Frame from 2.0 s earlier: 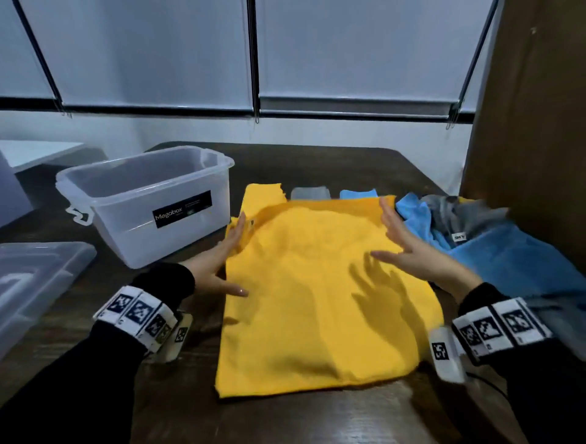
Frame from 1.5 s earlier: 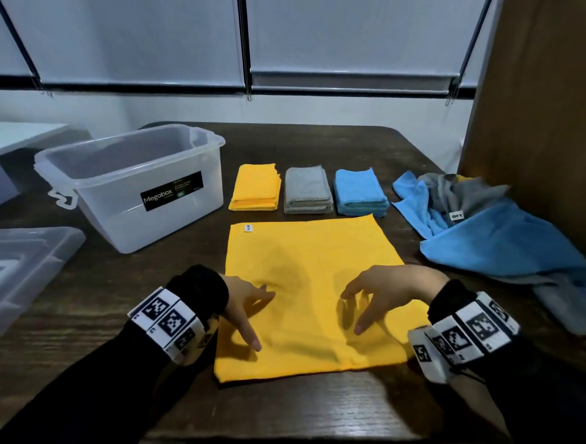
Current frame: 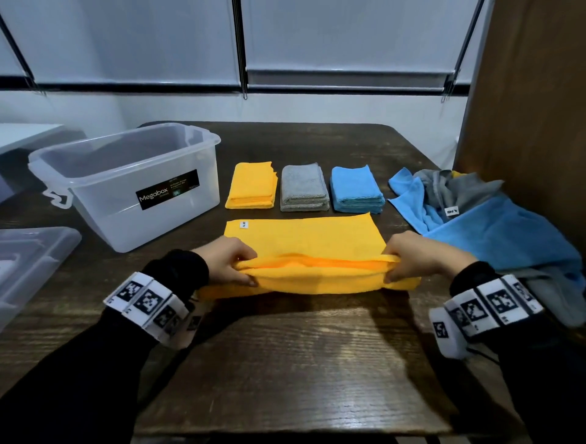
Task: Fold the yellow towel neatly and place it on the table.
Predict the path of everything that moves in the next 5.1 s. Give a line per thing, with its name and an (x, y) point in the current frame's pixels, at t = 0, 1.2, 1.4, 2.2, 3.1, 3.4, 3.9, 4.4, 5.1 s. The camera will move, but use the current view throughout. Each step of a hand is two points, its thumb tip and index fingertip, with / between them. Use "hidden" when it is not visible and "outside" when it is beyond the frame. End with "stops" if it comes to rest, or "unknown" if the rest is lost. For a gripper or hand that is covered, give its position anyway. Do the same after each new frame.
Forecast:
yellow towel: (309, 261) (306, 279) (304, 275) (301, 274) (284, 267) (276, 266) (270, 269) (288, 267) (288, 271)
left hand: (258, 284)/(247, 278) (225, 240)/(221, 240) (226, 238)/(220, 237) (235, 235)/(231, 234) (251, 242)/(244, 244) (250, 240)/(239, 242) (242, 232)/(231, 234) (279, 260)/(271, 258) (276, 249)/(265, 227)
right hand: (386, 281)/(397, 273) (389, 250)/(399, 252) (385, 245)/(394, 250) (371, 241)/(381, 242) (308, 254)/(316, 251) (297, 247)/(300, 247) (286, 229)/(287, 239) (315, 250)/(318, 229) (311, 257)/(325, 230)

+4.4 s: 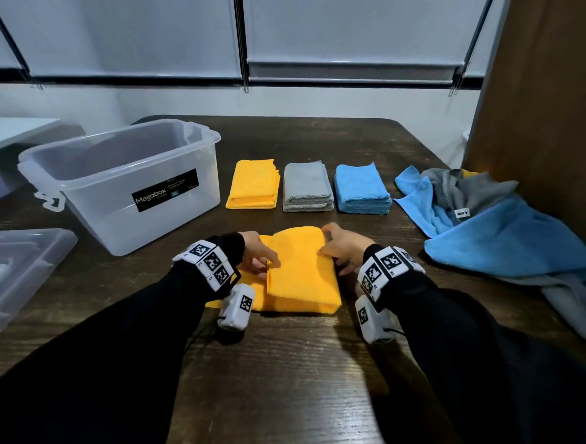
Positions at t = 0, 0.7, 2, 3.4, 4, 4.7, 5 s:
yellow towel: (291, 272) (290, 275) (293, 272) (313, 271) (313, 267) (311, 269) (310, 271)
left hand: (281, 265)/(273, 263) (278, 254)/(267, 229) (279, 301)/(281, 237) (329, 279)/(330, 259) (316, 304)/(304, 247) (332, 362)/(334, 293) (314, 350)/(333, 297)
right hand: (319, 255)/(322, 232) (315, 262)/(329, 233) (326, 298)/(309, 238) (326, 244)/(328, 229) (321, 250)/(322, 227) (316, 257)/(307, 238) (307, 250)/(290, 232)

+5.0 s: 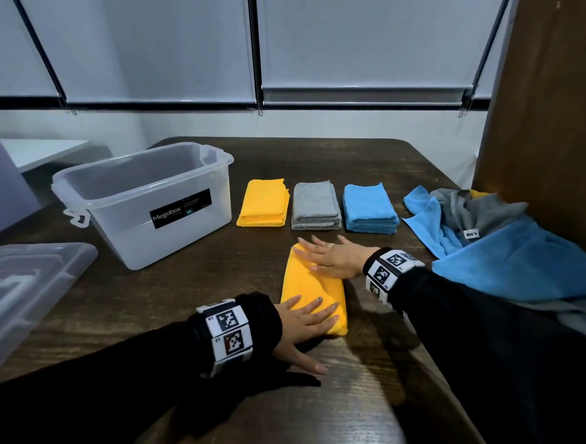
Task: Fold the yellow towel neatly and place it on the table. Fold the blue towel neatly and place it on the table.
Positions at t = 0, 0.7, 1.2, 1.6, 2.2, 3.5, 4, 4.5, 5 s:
yellow towel: (314, 289) (313, 288) (308, 265) (277, 186) (267, 183) (265, 191) stops
blue towel: (515, 264) (515, 264) (515, 264) (515, 264) (515, 264) (538, 263) (510, 256) (389, 200) (355, 183)
grey towel: (568, 314) (568, 314) (568, 314) (568, 314) (568, 314) (568, 314) (561, 325) (367, 318) (364, 324)
left hand: (317, 369)/(338, 316) (289, 278)/(289, 272) (291, 260)/(289, 262) (260, 180)/(255, 166) (249, 190)/(253, 179) (361, 232)/(359, 222) (393, 232)/(395, 230) (383, 192)/(388, 190) (340, 152)/(342, 142)
right hand: (313, 268)/(297, 250) (349, 252)/(356, 263) (322, 255)/(325, 255) (295, 183)/(301, 162) (279, 193)/(284, 176) (422, 249)/(478, 244) (448, 210)/(439, 214) (425, 112)/(402, 118) (411, 96)/(394, 95)

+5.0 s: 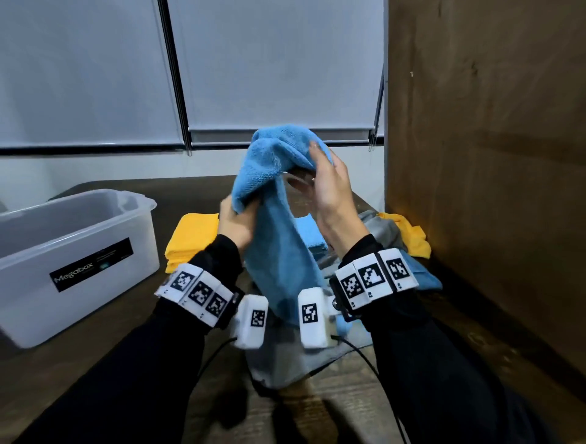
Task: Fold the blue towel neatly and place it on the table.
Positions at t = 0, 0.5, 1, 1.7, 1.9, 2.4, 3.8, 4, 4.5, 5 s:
blue towel: (277, 220) (216, 327) (214, 326) (218, 329) (218, 324) (247, 280) (242, 295) (246, 367) stops
grey towel: (298, 357) (328, 313) (358, 293) (377, 314) stops
left hand: (257, 193)/(258, 185) (182, 268)/(203, 247) (184, 286)/(199, 272) (193, 275)/(216, 252) (209, 270)/(211, 256) (223, 273)/(216, 271) (178, 273)/(149, 300) (188, 378)/(145, 386) (205, 363)/(213, 317) (183, 290)/(157, 284)
right hand: (309, 145)/(295, 145) (291, 325)/(276, 312) (319, 308)/(325, 280) (235, 317)/(236, 303) (243, 288)/(246, 287) (313, 170)/(305, 175) (310, 256)/(314, 272) (315, 335)/(335, 326) (290, 290)/(294, 290) (308, 281)/(315, 281)

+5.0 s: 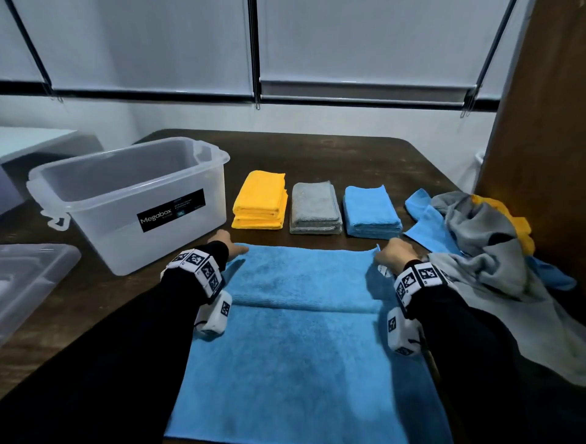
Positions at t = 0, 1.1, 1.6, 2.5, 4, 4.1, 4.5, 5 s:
blue towel: (307, 339) (311, 330) (301, 327) (311, 334) (306, 295) (305, 295) (306, 294) (306, 287)
left hand: (248, 248)/(225, 238) (308, 373)/(316, 328) (287, 372)/(292, 361) (191, 347)/(198, 348) (229, 259)/(233, 249) (242, 255)/(242, 250) (241, 249)/(236, 246) (239, 268)/(217, 273)
right hand: (377, 261)/(385, 263) (335, 352)/(324, 306) outside/(321, 338) (430, 365)/(426, 373) (384, 268)/(388, 258) (378, 265)/(378, 256) (380, 273)/(401, 263) (379, 284)/(399, 284)

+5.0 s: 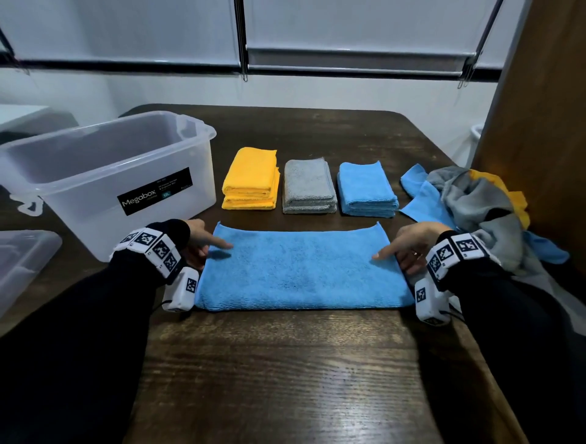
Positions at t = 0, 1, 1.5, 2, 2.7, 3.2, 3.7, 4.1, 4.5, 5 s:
blue towel: (300, 268) (272, 271) (273, 273) (295, 271) (321, 263) (319, 262) (315, 269) (318, 271) (320, 272) (315, 272)
left hand: (231, 251)/(208, 256) (228, 273)/(229, 255) (230, 266)/(229, 262) (261, 233)/(254, 226) (348, 297)/(338, 272) (332, 307)/(331, 299) (294, 280)/(300, 229) (304, 285)/(304, 231) (303, 307)/(307, 235) (307, 251)/(292, 230)
right hand: (375, 262)/(394, 262) (285, 254)/(296, 250) (277, 260)/(290, 239) (292, 238)/(295, 234) (329, 243)/(340, 237) (340, 251)/(335, 242) (325, 252)/(326, 220) (324, 296)/(327, 235) (340, 310)/(322, 241) (317, 253)/(334, 237)

